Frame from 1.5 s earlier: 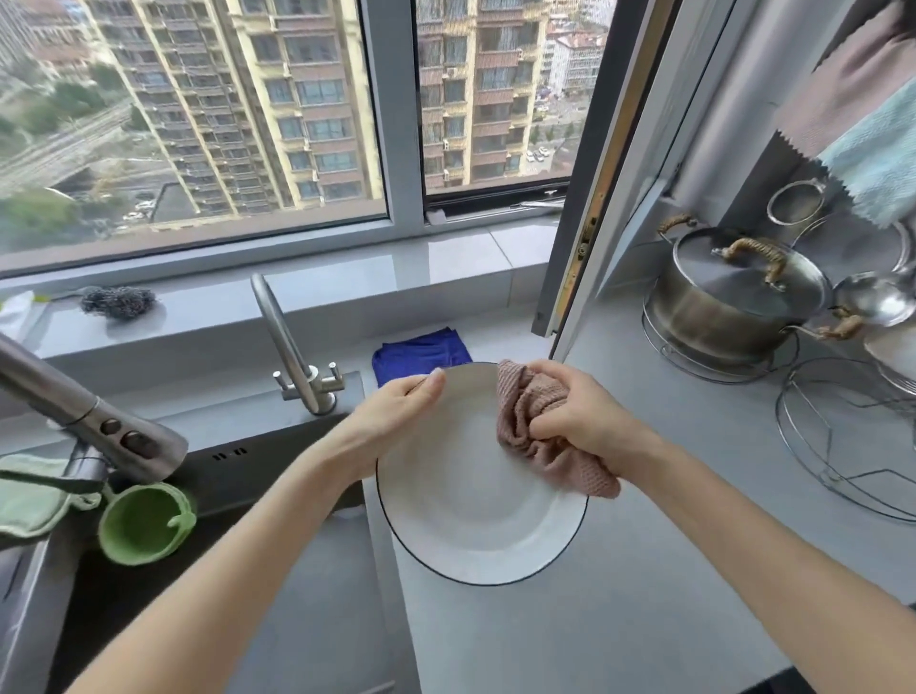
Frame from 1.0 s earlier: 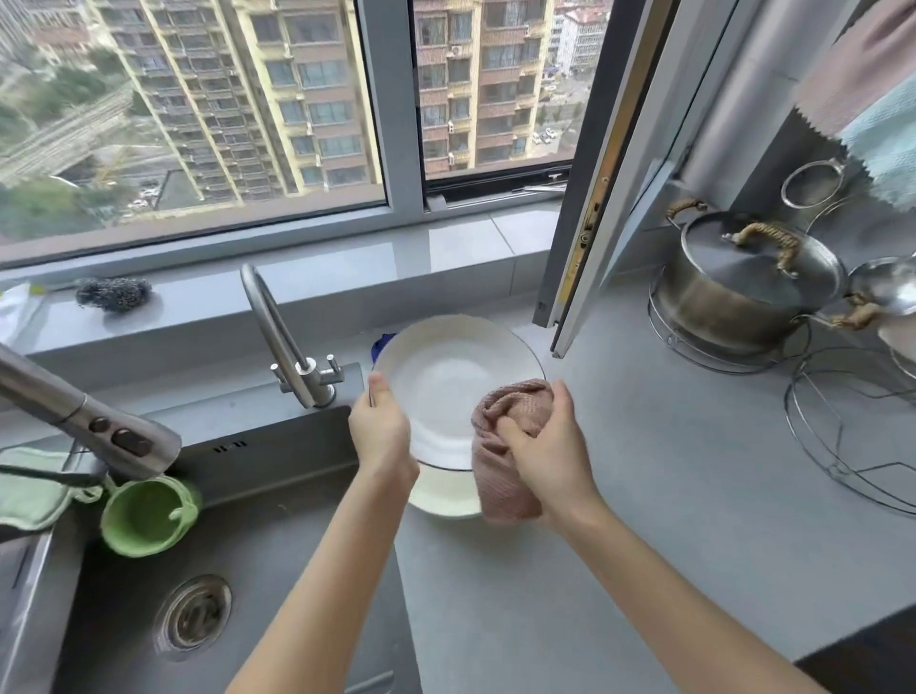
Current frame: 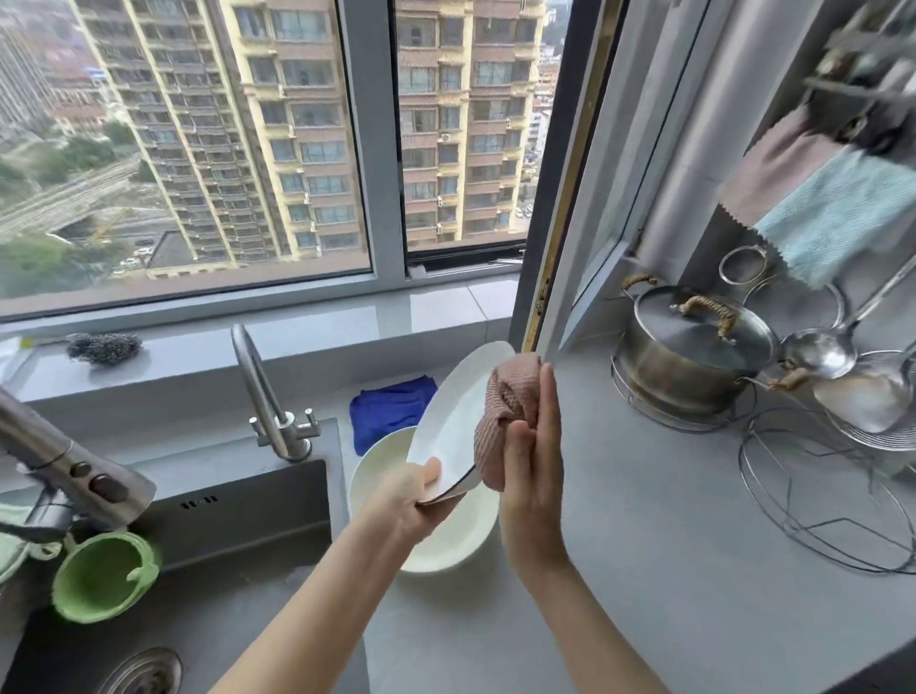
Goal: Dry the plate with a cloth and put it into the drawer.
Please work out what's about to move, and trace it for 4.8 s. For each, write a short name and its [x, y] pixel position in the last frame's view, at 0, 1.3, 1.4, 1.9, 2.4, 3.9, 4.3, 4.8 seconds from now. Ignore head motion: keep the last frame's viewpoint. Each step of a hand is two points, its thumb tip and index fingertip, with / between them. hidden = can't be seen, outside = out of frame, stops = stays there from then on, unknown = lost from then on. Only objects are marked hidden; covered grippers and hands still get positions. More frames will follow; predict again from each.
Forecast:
white plate with dark rim: [461, 418] [459, 420] [491, 475] [535, 525] outside hidden hidden hidden
dusty pink knitted cloth: [508, 408] [583, 413] [601, 387] outside hidden hidden hidden hidden
left hand: [441, 463]/[449, 459] [402, 425]/[408, 430] [453, 469]/[452, 461] [464, 562]/[479, 545] outside unknown
right hand: [508, 419]/[530, 361] [594, 350]/[553, 342] [603, 351]/[550, 355] outside unknown

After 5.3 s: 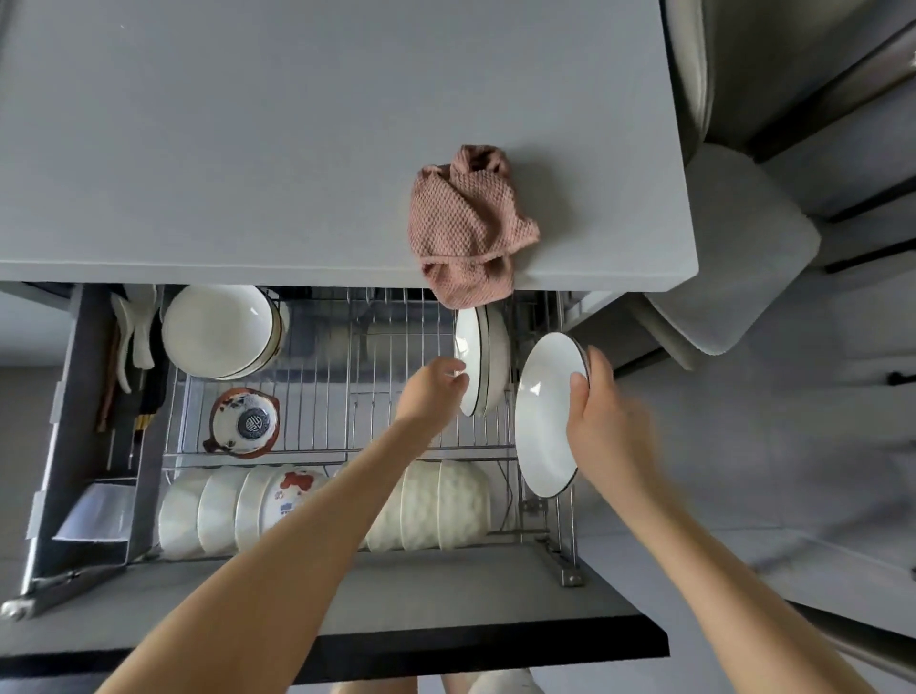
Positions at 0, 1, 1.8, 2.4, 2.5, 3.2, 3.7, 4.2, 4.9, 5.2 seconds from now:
white plate with dark rim: [550, 414] [484, 352] [476, 367] [476, 367] hidden hidden hidden hidden hidden hidden
dusty pink knitted cloth: [468, 226] [468, 226] [466, 224] [108, 309] outside hidden hidden hidden hidden hidden
left hand: [462, 375]/[464, 366] [494, 359]/[484, 358] [407, 372]/[417, 364] outside outside unknown
right hand: [579, 371]/[589, 342] [498, 336]/[518, 310] [482, 276]/[496, 245] outside outside unknown

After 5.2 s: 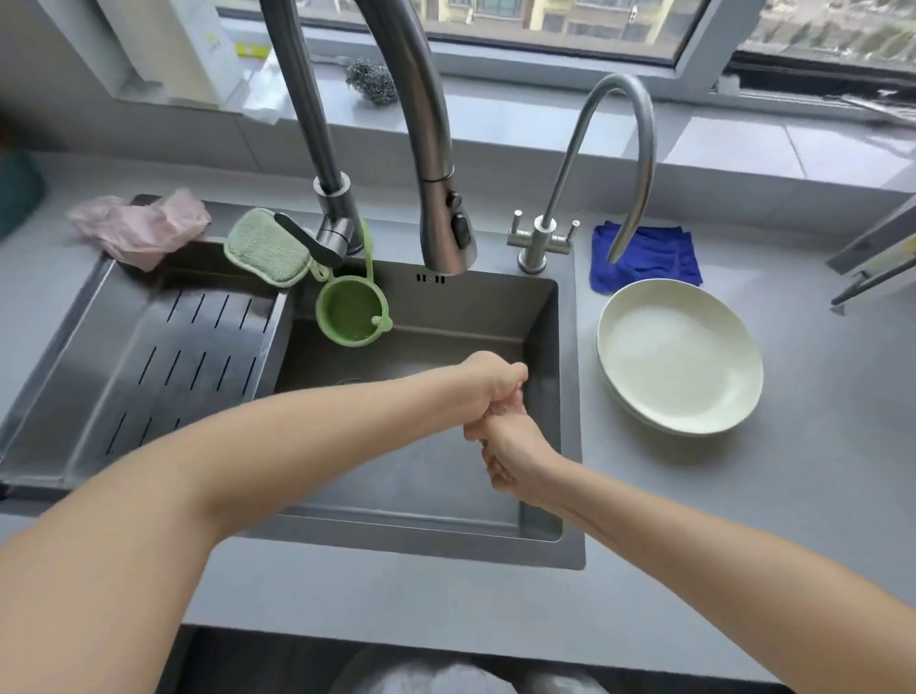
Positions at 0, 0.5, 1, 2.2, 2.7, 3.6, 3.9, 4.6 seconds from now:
dusty pink knitted cloth: [504, 408] [549, 405] [774, 382] [825, 324] [748, 329] [866, 320] [864, 321] [884, 413]
cream plate: [680, 355] [680, 355] [665, 355] [710, 339] [754, 304] [776, 329] [791, 251] [728, 439]
left hand: [514, 382]/[512, 397] [545, 302]/[543, 344] [609, 357]/[598, 362] [733, 250]/[701, 268] [774, 217]/[752, 250] [810, 206]/[834, 216] [765, 232]/[778, 203] [732, 289]/[741, 337]
right hand: [480, 438]/[476, 421] [518, 409]/[523, 388] [744, 388]/[766, 362] [806, 310]/[840, 284] [732, 307]/[737, 273] [853, 307]/[884, 225] [829, 318]/[887, 281] [846, 419]/[856, 374]

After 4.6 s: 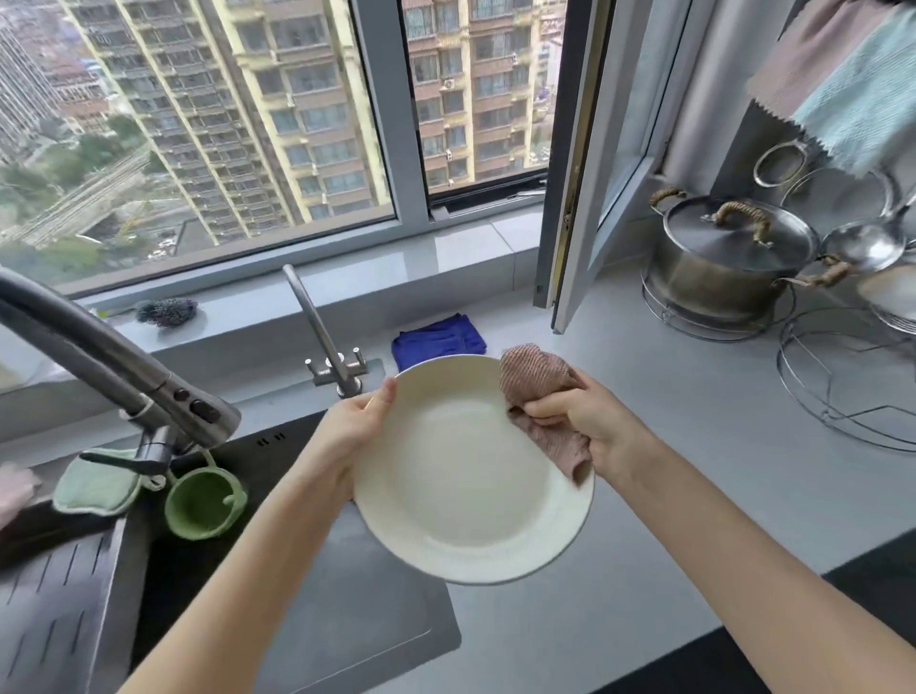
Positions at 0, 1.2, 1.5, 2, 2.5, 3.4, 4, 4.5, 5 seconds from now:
dusty pink knitted cloth: [544, 403] [579, 450] [560, 470] [594, 456] [597, 489] [606, 469] [542, 507] outside hidden
cream plate: [472, 469] [514, 468] [500, 416] [498, 462] [507, 485] [521, 467] [536, 454] [717, 596] hidden
left hand: [394, 372]/[412, 400] [451, 348]/[472, 373] [425, 335]/[453, 351] [437, 344]/[480, 362] [435, 391]/[464, 425] [473, 359]/[469, 385] [447, 387]/[476, 403] [614, 468]/[617, 480] outside
right hand: [524, 419]/[519, 385] [527, 401]/[560, 303] [530, 403]/[561, 413] [545, 411]/[568, 358] [552, 443]/[560, 435] [565, 427]/[589, 421] [453, 487]/[499, 441] outside unknown

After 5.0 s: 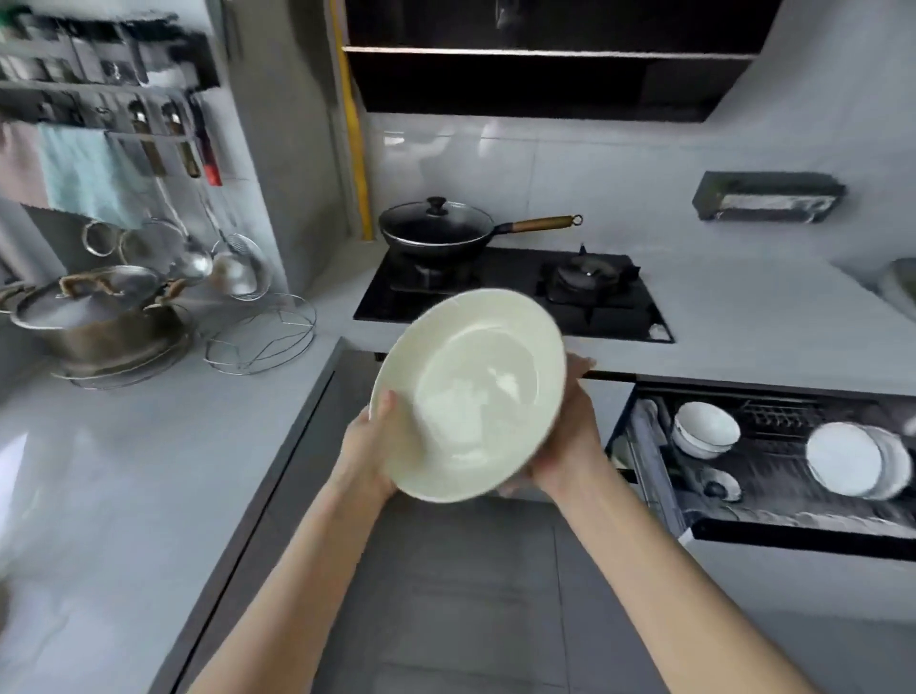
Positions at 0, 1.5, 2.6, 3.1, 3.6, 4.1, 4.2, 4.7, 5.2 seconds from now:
dusty pink knitted cloth: [570, 393] outside outside [915, 460] outside outside outside [819, 408] [637, 474]
cream plate: [469, 395] [864, 369] [864, 441] [843, 444] [853, 449] [848, 438] [853, 432] [911, 377] hidden
left hand: [394, 391]/[403, 395] [777, 369]/[777, 379] [781, 442]/[783, 445] [775, 448]/[779, 450] [771, 460]/[767, 466] [775, 460]/[775, 461] [780, 456]/[782, 455] [787, 393]/[793, 414] [618, 460]/[623, 467]
right hand: [542, 353]/[520, 346] [915, 408]/[905, 389] [884, 444]/[875, 420] [855, 448]/[853, 424] [872, 455]/[867, 424] [865, 443]/[862, 422] [855, 445]/[862, 419] [820, 366]/[804, 376] [638, 460]/[626, 450]

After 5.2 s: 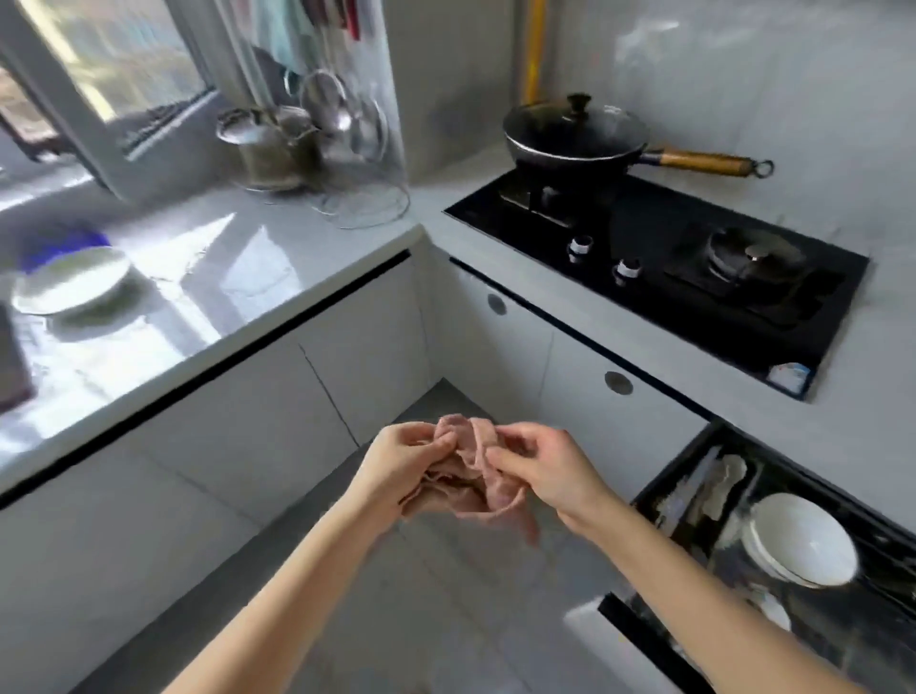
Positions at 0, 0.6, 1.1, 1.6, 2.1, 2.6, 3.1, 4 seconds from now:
dusty pink knitted cloth: [468, 469] [91, 289] [73, 188] [86, 191] outside outside outside outside
cream plate: [72, 280] [72, 280] [72, 280] [80, 284] outside outside outside outside
left hand: [457, 442]/[460, 452] [17, 331]/[31, 334] [47, 302]/[54, 323] [68, 320]/[68, 320] outside outside outside outside
right hand: [483, 458]/[479, 440] [91, 231]/[73, 231] [71, 148]/[62, 154] [88, 157]/[78, 160] outside outside outside outside

